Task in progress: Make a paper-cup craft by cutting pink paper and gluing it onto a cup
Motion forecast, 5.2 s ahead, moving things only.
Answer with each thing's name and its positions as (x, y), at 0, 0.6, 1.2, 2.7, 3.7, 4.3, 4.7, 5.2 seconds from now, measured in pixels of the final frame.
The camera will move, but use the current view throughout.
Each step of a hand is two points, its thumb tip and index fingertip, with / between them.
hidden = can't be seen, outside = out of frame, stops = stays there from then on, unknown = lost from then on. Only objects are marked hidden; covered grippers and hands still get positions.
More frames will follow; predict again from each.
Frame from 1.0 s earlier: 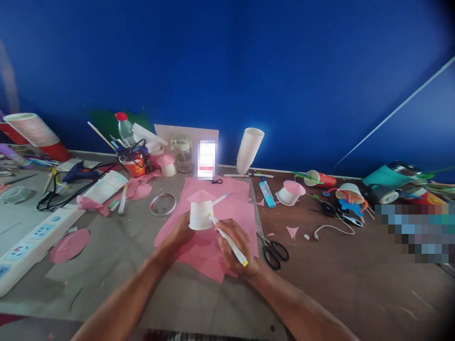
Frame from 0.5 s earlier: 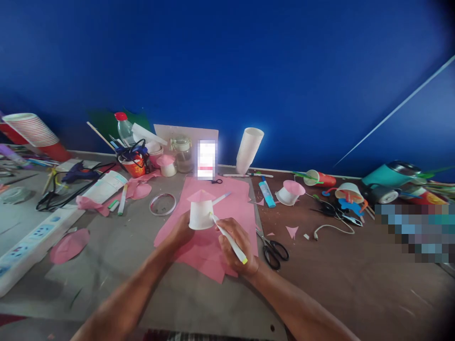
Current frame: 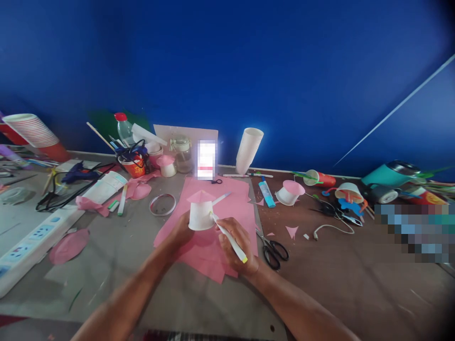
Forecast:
white marker with yellow end: (230, 239) (227, 248) (226, 247) (226, 245) (228, 245) (231, 242) stops
right hand: (223, 236)/(216, 224) (218, 246)/(212, 233) (218, 244)/(211, 231) (220, 243)/(212, 230) (220, 243)/(212, 231) (224, 241)/(217, 227) stops

